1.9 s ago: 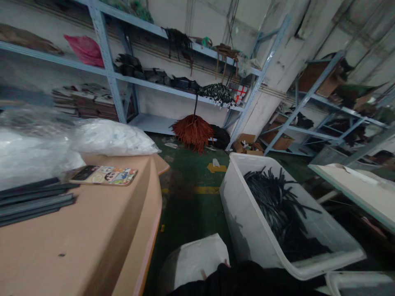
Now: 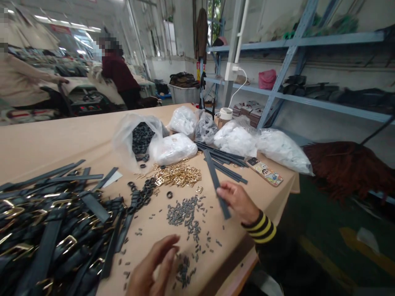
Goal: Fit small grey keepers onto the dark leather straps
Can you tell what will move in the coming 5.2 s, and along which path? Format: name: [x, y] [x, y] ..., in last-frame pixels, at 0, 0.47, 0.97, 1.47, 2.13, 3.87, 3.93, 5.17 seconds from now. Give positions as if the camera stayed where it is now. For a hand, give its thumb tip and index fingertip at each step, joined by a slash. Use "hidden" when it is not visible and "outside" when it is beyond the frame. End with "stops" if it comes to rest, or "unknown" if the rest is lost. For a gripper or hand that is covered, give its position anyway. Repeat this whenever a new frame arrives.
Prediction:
dark leather strap: [217, 184] [209, 238] [196, 274] [203, 289] [212, 252] [195, 266] [197, 264] [225, 224]
right hand: [219, 188]/[217, 191] [213, 245]/[214, 249] [205, 271]/[204, 277] [193, 293]/[196, 286] [197, 235]/[199, 238] [196, 274]/[197, 271] [198, 270]/[198, 274] [211, 214]/[210, 216]

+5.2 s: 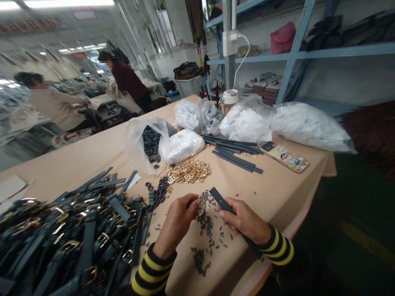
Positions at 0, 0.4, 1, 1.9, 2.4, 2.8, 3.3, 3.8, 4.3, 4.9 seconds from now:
dark leather strap: [235, 221] [219, 249] [220, 276] [211, 261] [208, 263] [207, 262] [203, 263] [209, 281] [190, 263] [179, 235]
gold metal buckle: [201, 202] [196, 240] [187, 250] [204, 268] [206, 270] [208, 263] [207, 261] [198, 278] [173, 265] [161, 251]
left hand: [200, 200]/[203, 208] [198, 237]/[200, 244] [186, 252]/[189, 249] [203, 265]/[208, 262] [201, 265]/[207, 272] [204, 263]/[206, 268] [205, 264]/[207, 266] outside/[199, 277] [180, 265]/[176, 270] [165, 242]/[170, 251]
right hand: [218, 212]/[219, 212] [199, 249]/[205, 258] [210, 264]/[205, 261] [208, 270]/[205, 276] [209, 269]/[210, 270] [209, 266]/[211, 260] [205, 267]/[213, 269] [204, 284]/[210, 282] [187, 268]/[196, 267] [160, 211]/[163, 210]

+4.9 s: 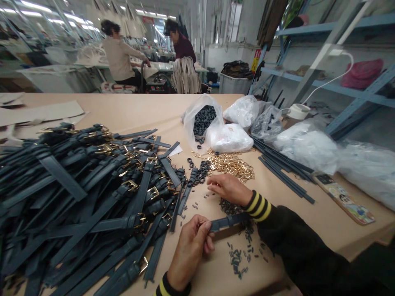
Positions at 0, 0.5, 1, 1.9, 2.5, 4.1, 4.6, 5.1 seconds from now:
dark leather strap: [225, 222] [220, 222] [237, 232] [255, 245] [267, 279] hidden hidden hidden
gold metal buckle: [204, 228] [202, 227] [216, 246] [231, 266] [234, 271] hidden hidden hidden
small grey keeper loop: hidden [215, 189] [234, 244] [240, 262] [252, 275] hidden hidden hidden
left hand: [211, 221]/[211, 232] [211, 220]/[209, 229] [223, 240]/[221, 250] [246, 266]/[241, 262] [247, 269]/[240, 277] unknown
right hand: [208, 189]/[208, 190] [218, 193]/[217, 194] [235, 247]/[235, 247] [242, 267]/[239, 263] [278, 291]/outside [233, 204]/[230, 204] [269, 168]/[269, 168] [275, 168]/[270, 169]

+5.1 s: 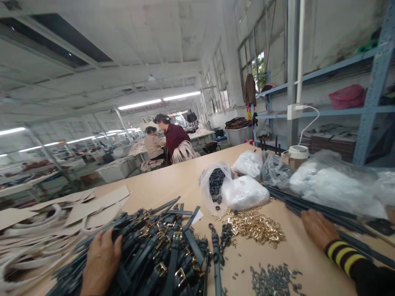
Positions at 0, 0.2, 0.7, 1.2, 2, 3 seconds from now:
dark leather strap: [309, 219] [304, 218] [279, 259] [267, 271] outside outside
left hand: [119, 237]/[115, 230] [118, 241]/[120, 228] [111, 243]/[112, 228] [137, 233]/[138, 217] outside outside
right hand: [308, 219]/[304, 220] [301, 219]/[297, 223] [281, 251]/[278, 258] [262, 263]/[268, 276] outside outside

